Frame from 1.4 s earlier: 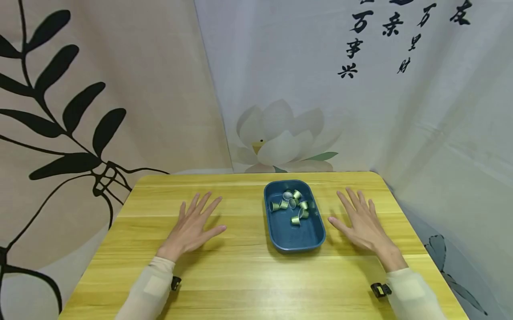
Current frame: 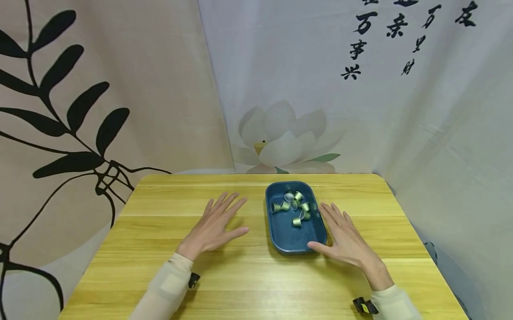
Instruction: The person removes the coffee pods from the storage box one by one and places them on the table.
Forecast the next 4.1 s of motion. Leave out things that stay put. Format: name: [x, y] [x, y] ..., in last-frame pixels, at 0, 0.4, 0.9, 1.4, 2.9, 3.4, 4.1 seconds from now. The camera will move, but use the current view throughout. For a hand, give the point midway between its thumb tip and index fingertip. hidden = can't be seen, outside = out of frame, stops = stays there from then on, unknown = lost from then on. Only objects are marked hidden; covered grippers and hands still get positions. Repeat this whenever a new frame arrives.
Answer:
left hand: [242, 213] [248, 213] [256, 212] [273, 211] [297, 220] [298, 223] [296, 224]

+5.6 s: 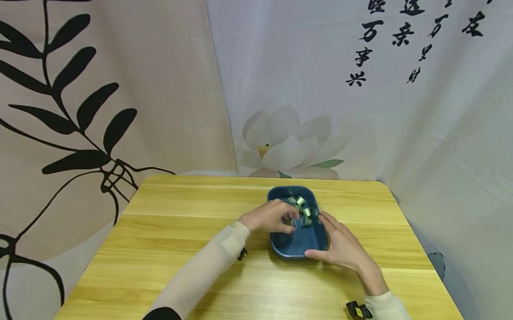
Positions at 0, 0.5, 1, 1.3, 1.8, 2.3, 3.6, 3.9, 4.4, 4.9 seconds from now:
green coffee pod: [291, 222] [282, 219] [268, 213] [258, 210] [249, 211] [248, 211] [253, 217] stops
left hand: [292, 224] [282, 219] [267, 214] [257, 211] [248, 212] [248, 212] [251, 219] stops

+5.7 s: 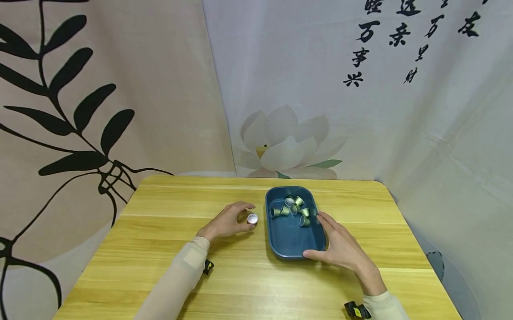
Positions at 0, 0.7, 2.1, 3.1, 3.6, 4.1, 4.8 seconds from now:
left hand: [250, 217] [251, 207] [271, 205] [299, 220] [303, 222] [303, 226] [296, 231]

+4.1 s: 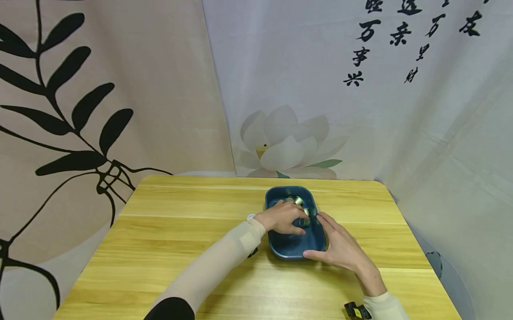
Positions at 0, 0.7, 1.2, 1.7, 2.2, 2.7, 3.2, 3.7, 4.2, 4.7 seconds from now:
green coffee pod: [305, 222] [299, 227] [297, 227] [296, 223] [293, 219] [288, 215] [283, 212] [272, 210] [257, 207] [244, 208]
left hand: [302, 227] [295, 231] [293, 230] [295, 227] [293, 223] [290, 219] [283, 216] [272, 211] [257, 209] [245, 210]

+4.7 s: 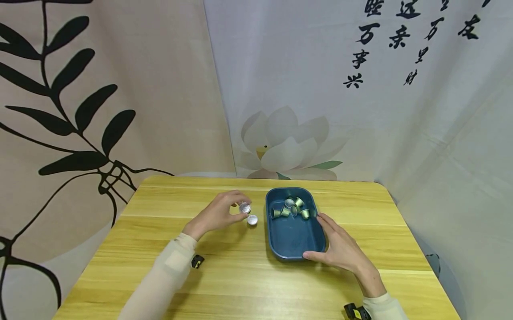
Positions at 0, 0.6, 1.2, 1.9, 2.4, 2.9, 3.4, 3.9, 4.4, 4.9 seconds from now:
green coffee pod: [244, 208] [238, 212] [238, 217] [239, 219] [239, 219] [239, 219] [240, 218] [240, 218] [240, 218] hidden
left hand: [245, 210] [238, 213] [238, 219] [239, 221] [240, 221] [240, 221] [240, 220] [242, 216] [246, 209] [257, 205]

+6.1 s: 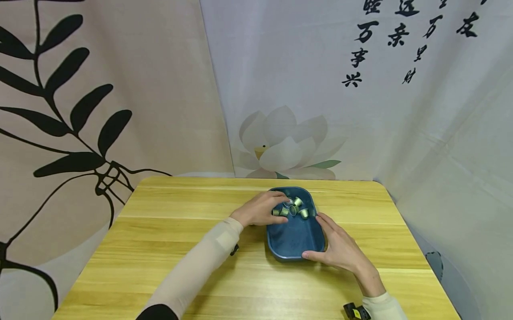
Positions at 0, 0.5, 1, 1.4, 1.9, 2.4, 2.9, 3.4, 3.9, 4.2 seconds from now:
green coffee pod: [285, 212] [285, 212] [285, 212] [285, 212] [285, 212] [287, 211] [290, 209] [288, 208] [280, 208] [271, 206]
left hand: [284, 210] [285, 211] [284, 212] [282, 214] [281, 214] [284, 213] [286, 209] [285, 209] [277, 209] [269, 208]

